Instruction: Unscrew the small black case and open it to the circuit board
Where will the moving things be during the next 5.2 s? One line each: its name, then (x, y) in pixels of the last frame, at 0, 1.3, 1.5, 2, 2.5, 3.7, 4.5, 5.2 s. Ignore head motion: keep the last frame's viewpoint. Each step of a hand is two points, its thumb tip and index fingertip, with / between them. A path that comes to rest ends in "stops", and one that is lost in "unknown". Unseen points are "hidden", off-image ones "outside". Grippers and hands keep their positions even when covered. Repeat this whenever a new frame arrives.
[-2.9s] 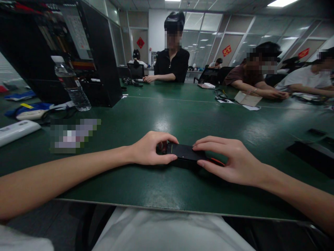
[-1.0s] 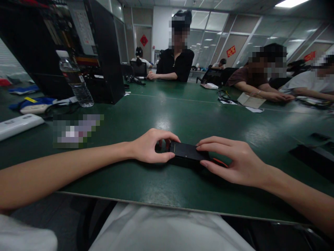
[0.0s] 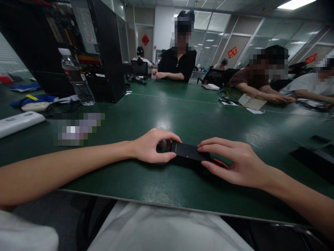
flat black case lid: (189, 152) (189, 152) (189, 152) (189, 152) (189, 152) (190, 150) (190, 142) (189, 144)
left hand: (174, 156)/(182, 145) (174, 156)/(181, 146) (174, 157)/(181, 145) (174, 156)/(181, 145) (174, 157)/(180, 146) (176, 148)/(179, 147) (177, 140)/(168, 150) (176, 143)/(172, 149)
right hand: (205, 162)/(198, 154) (204, 161)/(197, 153) (204, 161)/(197, 152) (204, 161)/(198, 152) (204, 162)/(198, 153) (208, 155)/(197, 152) (206, 146)/(199, 146) (205, 147)/(199, 146)

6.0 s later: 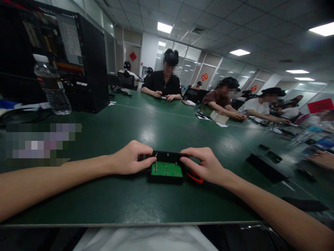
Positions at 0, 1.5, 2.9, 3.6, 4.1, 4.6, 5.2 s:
black case with green circuit board: (166, 172) (198, 129) (235, 144) stops
flat black case lid: (168, 155) (153, 145) (168, 151) (235, 138) stops
left hand: (156, 160)/(149, 165) (151, 134)/(151, 137) (165, 154)/(166, 150) (161, 154)/(164, 154) (160, 154)/(164, 156) (159, 155)/(164, 159) (159, 157)/(164, 159)
right hand: (182, 160)/(178, 160) (199, 138)/(200, 124) (177, 157)/(164, 152) (233, 137)/(235, 137) (229, 137)/(235, 140) (227, 133)/(232, 135) (226, 137)/(227, 135)

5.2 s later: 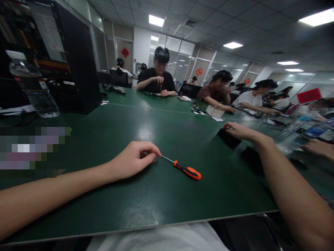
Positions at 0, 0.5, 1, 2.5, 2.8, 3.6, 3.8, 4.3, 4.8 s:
orange and black screwdriver: (181, 167) (181, 167) (181, 167) (181, 167) (181, 167) (179, 172) (179, 168) (187, 146) (187, 142)
closed black case: (252, 160) (252, 160) (252, 160) hidden (216, 142) (141, 138) (143, 144) (145, 148) (144, 153)
left hand: (155, 156)/(160, 159) (155, 157)/(160, 159) (155, 158)/(160, 160) (156, 160)/(160, 162) (155, 157)/(160, 158) (150, 144)/(147, 128) (153, 147)/(150, 131) (150, 144)/(156, 136) (151, 149)/(153, 143)

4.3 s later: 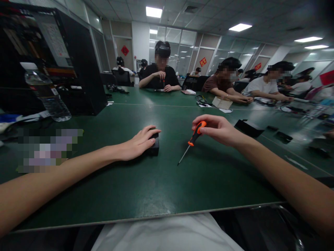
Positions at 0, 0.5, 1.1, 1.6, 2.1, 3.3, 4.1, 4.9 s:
orange and black screwdriver: (193, 139) (193, 136) (178, 114) (169, 125) (167, 127) (168, 128) (166, 124) (173, 130)
closed black case: (152, 144) (152, 148) (157, 153) stops
left hand: (156, 140)/(162, 132) (158, 145)/(159, 138) (165, 156)/(162, 133) (166, 157)/(159, 136) (166, 157)/(161, 136) (167, 158)/(161, 135) (166, 159)/(165, 138) (166, 159)/(165, 138)
right hand: (199, 132)/(193, 125) (201, 126)/(196, 118) (178, 101)/(177, 93) (169, 117)/(166, 108) (169, 118)/(166, 109) (169, 118)/(166, 111) (163, 114)/(159, 105) (174, 129)/(164, 127)

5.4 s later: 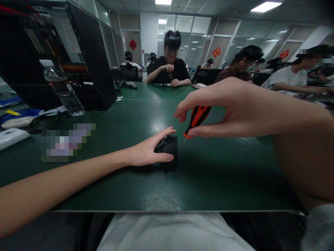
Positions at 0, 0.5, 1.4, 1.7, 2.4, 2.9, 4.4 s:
orange and black screwdriver: (190, 130) (187, 128) (189, 121) (185, 120) (184, 122) (181, 118) (181, 120)
left hand: (175, 158)/(177, 130) (172, 146)/(180, 135) (177, 149)/(183, 145) (177, 149)/(183, 143) (181, 139)/(187, 134) (183, 133)/(182, 134) (182, 135)/(181, 134)
right hand: (192, 132)/(176, 125) (190, 127)/(180, 127) (188, 115)/(182, 115) (191, 118)/(176, 115) (186, 120)/(170, 113) (182, 107)/(177, 98) (183, 110)/(174, 100)

